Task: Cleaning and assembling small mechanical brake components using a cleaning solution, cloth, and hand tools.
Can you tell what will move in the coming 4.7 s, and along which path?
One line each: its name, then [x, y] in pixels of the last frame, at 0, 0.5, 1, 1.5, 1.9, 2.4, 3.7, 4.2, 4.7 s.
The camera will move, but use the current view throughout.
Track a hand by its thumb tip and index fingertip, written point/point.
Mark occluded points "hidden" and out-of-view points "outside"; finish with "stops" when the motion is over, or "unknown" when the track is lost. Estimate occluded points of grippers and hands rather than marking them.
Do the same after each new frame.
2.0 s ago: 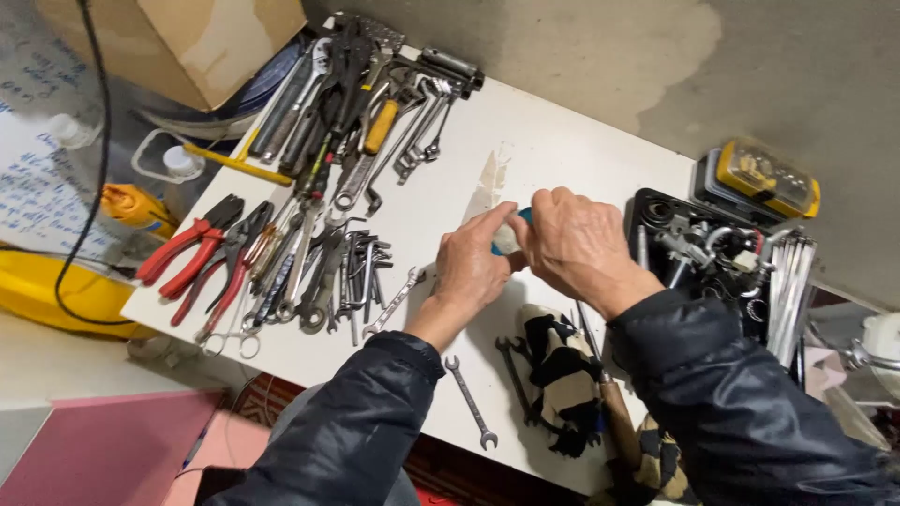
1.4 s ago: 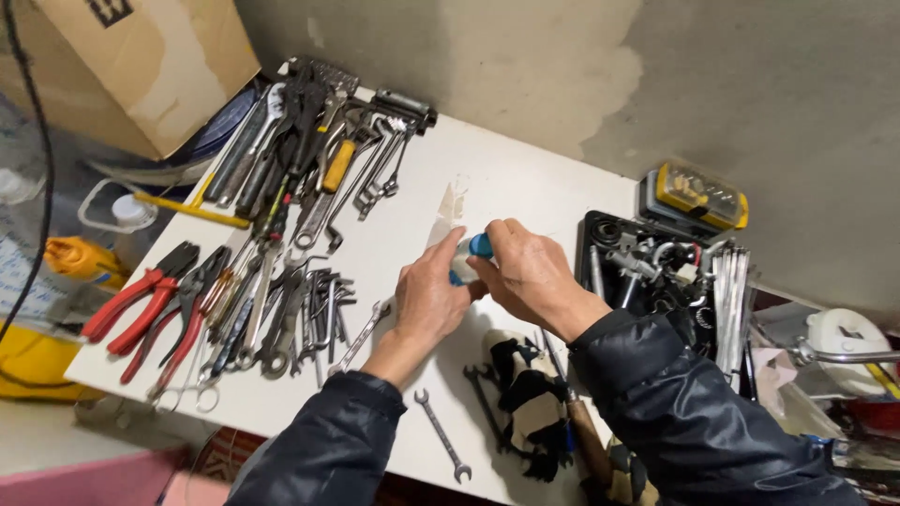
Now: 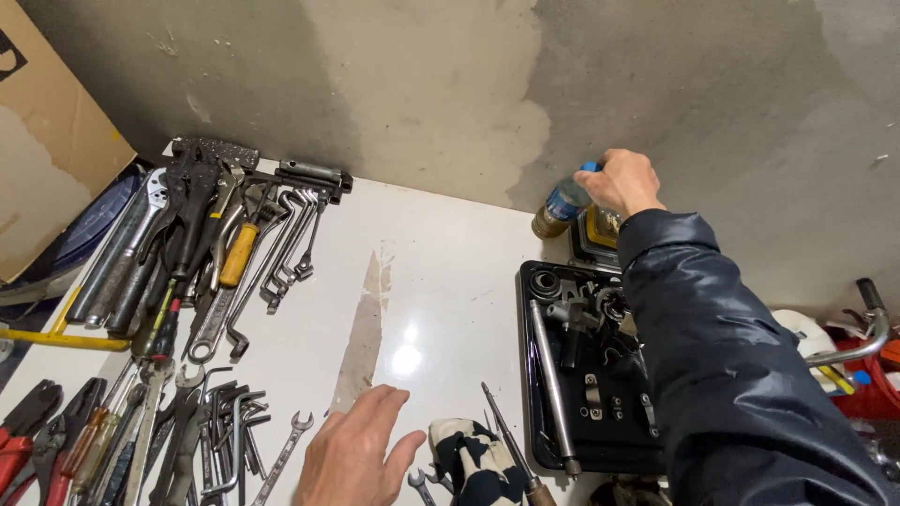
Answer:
plastic bottle with blue cap: [564, 201] [515, 210] [515, 210] [515, 210] [515, 210] [515, 210] [515, 210] hidden hidden
black and cream striped cloth: [475, 465] [475, 465] [475, 465] [453, 465] [423, 440] [363, 442] [367, 435] stops
left hand: [414, 439]/[403, 395] [419, 446]/[413, 407] [409, 458]/[415, 429] [449, 473]/[432, 443] [469, 452]/[465, 429] [412, 467]/[390, 447] unknown
right hand: [584, 178]/[601, 174] [575, 186]/[604, 149] [575, 355]/[553, 369] [481, 471]/[487, 469] [496, 457]/[515, 478] outside unknown

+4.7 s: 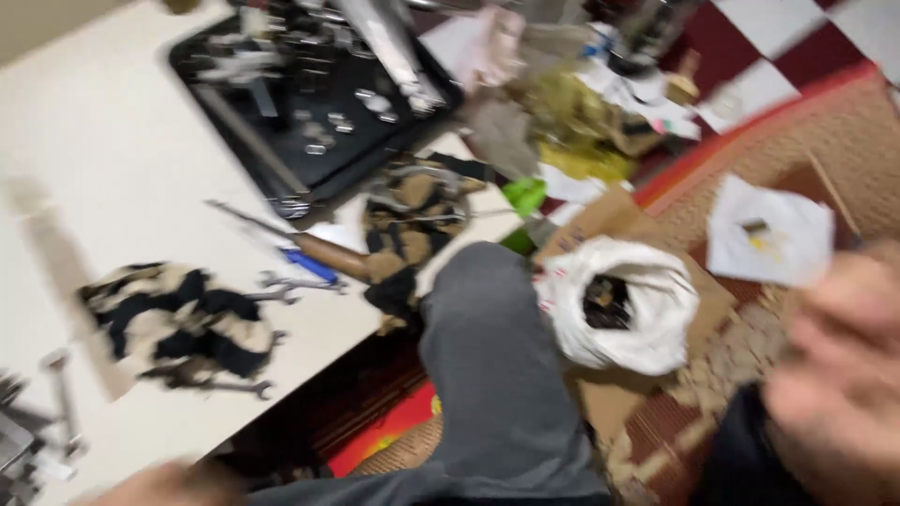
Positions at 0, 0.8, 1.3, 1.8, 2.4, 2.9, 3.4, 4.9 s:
white plastic bag of parts: [619, 304] [619, 304] [656, 297] [652, 298] [649, 300] [657, 298] [659, 298] [641, 291]
left hand: outside/[268, 482] [616, 356]/[619, 341] [585, 329]/[575, 323] [585, 337]/[577, 329] [586, 339]/[577, 329] [586, 329]/[581, 322] [585, 324]/[585, 320] [582, 304]/[572, 302]
right hand: [779, 253]/[774, 229] [603, 309]/[619, 297] [621, 306]/[627, 314] [599, 336]/[600, 313] [602, 334]/[603, 312] [613, 336]/[613, 319] [615, 336]/[617, 319] [623, 275]/[628, 283]

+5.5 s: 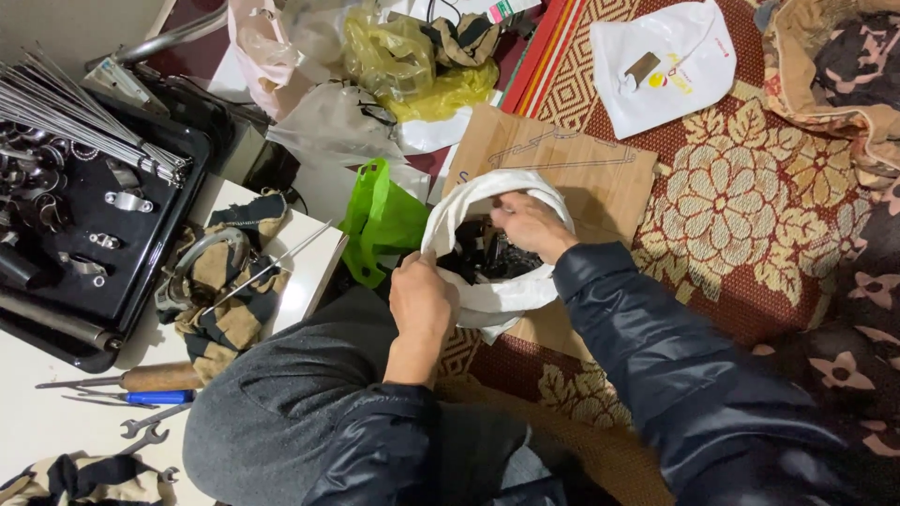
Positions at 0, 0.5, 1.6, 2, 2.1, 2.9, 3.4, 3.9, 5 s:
white plastic bag of parts: [498, 247] [506, 252] [500, 257] [505, 255] [502, 255] [497, 260] [497, 255] [496, 258] [504, 265]
left hand: [437, 282]/[434, 250] [448, 272]/[445, 238] [441, 281]/[433, 240] [441, 279]/[432, 237] [443, 280]/[434, 237] [452, 291]/[441, 247] [459, 292]/[444, 251] [465, 290]/[444, 250] [459, 291]/[449, 260]
right hand: [488, 210]/[497, 203] [518, 251]/[512, 235] [514, 229]/[520, 239] [528, 225]/[529, 230] [527, 231]/[523, 233] [522, 275]/[515, 267] [513, 236]/[519, 244] [511, 251]/[515, 253] [529, 257]/[526, 249]

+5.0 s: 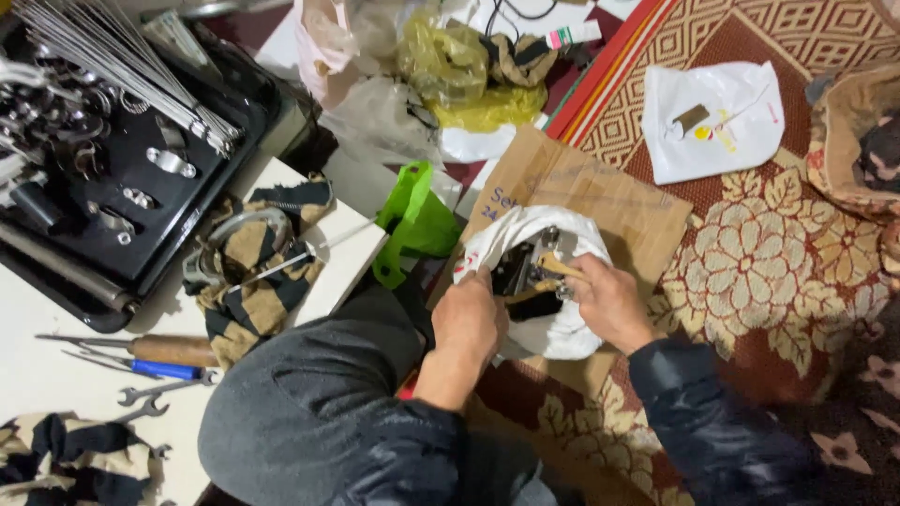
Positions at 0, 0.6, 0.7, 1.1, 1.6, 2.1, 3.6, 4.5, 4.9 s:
black and cream striped cloth: [73, 458] [73, 458] [73, 458] [73, 458] [73, 458] [73, 458] [51, 457] outside outside
pair of tan-handled brake levers: [546, 278] [562, 263] [560, 267] [562, 276] [605, 251] [337, 253] outside outside outside
left hand: [489, 300]/[482, 267] [494, 296]/[493, 287] [499, 296]/[499, 288] [496, 309]/[497, 312] [551, 284]/[539, 258] [299, 354]/[329, 295] outside outside outside
right hand: [562, 277]/[561, 269] [575, 263]/[574, 256] [579, 273]/[575, 265] [577, 288]/[570, 268] [629, 248]/[618, 233] [371, 253]/[350, 216] outside outside outside

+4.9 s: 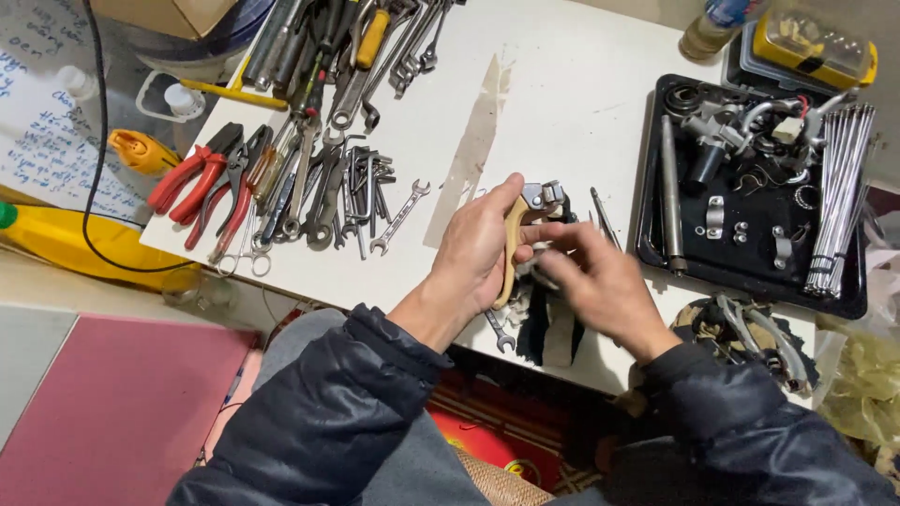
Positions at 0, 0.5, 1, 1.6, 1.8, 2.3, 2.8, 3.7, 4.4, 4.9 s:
black and cream striped cloth: [543, 298] [557, 269] [622, 226] [645, 202] [637, 209] [616, 200] [746, 185] [657, 253] [682, 228] [684, 215]
pair of tan-handled brake levers: [520, 225] [510, 225] [526, 222] [529, 220] [536, 223] [540, 246] [545, 233] [548, 235] [527, 186] [522, 175]
left hand: [512, 174]/[519, 196] [490, 175]/[499, 193] [506, 175]/[513, 195] [517, 175]/[525, 193] [530, 180]/[534, 192] [553, 195]/[556, 201] [556, 225]/[542, 217] [546, 245]/[524, 226] [520, 203]/[505, 181] [529, 183]/[501, 165]
right hand: [540, 258]/[547, 236] [565, 256]/[564, 236] [653, 208]/[655, 176] [682, 202]/[686, 154] [668, 203]/[668, 171] [624, 205]/[640, 187] [788, 184]/[800, 152] [660, 234]/[678, 231] [718, 211]/[725, 208] [701, 216]/[708, 207]

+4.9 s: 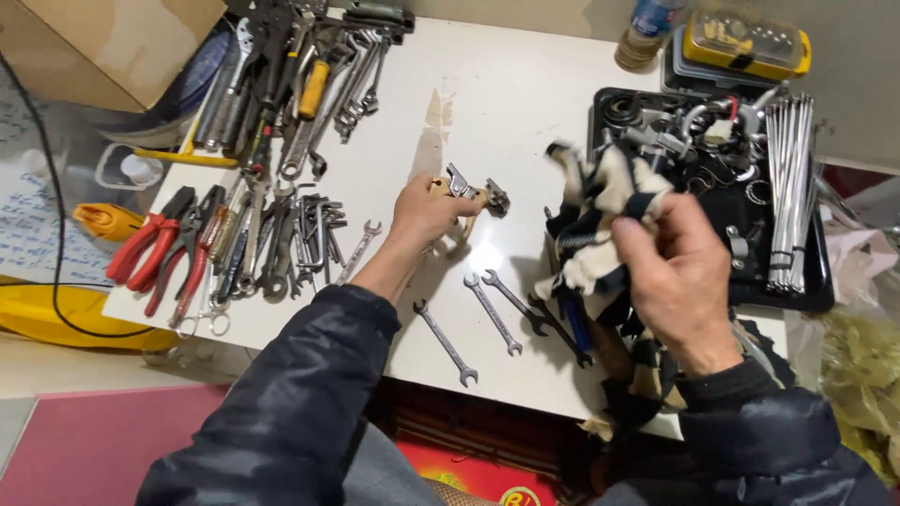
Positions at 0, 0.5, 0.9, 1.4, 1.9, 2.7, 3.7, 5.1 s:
black and cream striped cloth: [602, 225] [500, 264] [498, 250] [499, 247] [457, 232] [461, 278] [418, 270] [418, 270]
pair of tan-handled brake levers: [470, 201] [444, 209] [445, 213] [450, 227] [470, 232] [449, 215] [455, 218] [451, 202]
wooden-handled screwdriver: [598, 330] [598, 330] [598, 330] [598, 330] [598, 330] [598, 330] [598, 330] [626, 266]
left hand: [475, 208]/[451, 193] [431, 160]/[453, 182] [426, 167]/[441, 188] [428, 172]/[456, 188] [464, 175]/[485, 196] [433, 156]/[457, 175] [434, 166]/[465, 176] [446, 148]/[470, 158]
right hand: [619, 225]/[624, 216] [512, 314]/[514, 263] [507, 290]/[495, 260] [507, 316]/[514, 292] [506, 286]/[506, 286] [448, 314]/[457, 271] [582, 255]/[577, 243] [654, 283]/[631, 287]

